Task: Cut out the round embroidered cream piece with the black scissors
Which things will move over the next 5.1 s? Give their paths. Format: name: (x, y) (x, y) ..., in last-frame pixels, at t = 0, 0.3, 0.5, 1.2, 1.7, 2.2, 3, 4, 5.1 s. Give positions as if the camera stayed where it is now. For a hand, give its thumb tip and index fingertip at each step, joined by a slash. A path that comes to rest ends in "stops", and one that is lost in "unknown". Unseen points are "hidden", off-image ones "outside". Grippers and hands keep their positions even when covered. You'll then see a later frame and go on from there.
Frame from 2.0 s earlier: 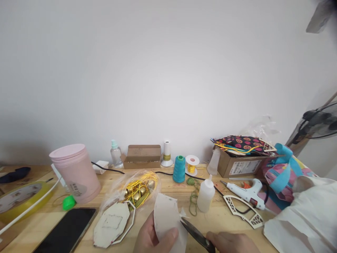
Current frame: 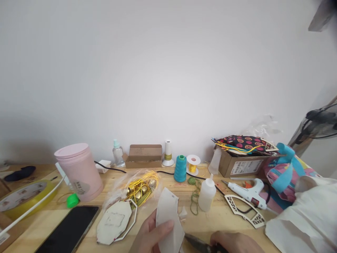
cream fan-shaped fabric-covered piece: hidden (170, 222) (173, 223) (162, 229) (171, 241) (162, 231) (177, 232) (178, 239) (180, 236)

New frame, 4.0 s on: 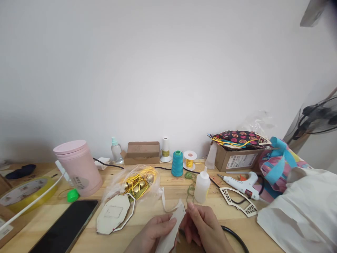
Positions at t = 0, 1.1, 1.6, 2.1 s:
cream fan-shaped fabric-covered piece: (172, 226) (173, 223) (180, 215) (180, 226)
left hand: (179, 219)/(183, 229) (183, 231)/(183, 207) (178, 211)/(179, 205) (178, 210)/(171, 227)
right hand: (186, 200)/(182, 231) (188, 208)/(187, 235) (189, 206)/(191, 216) (185, 208)/(193, 225)

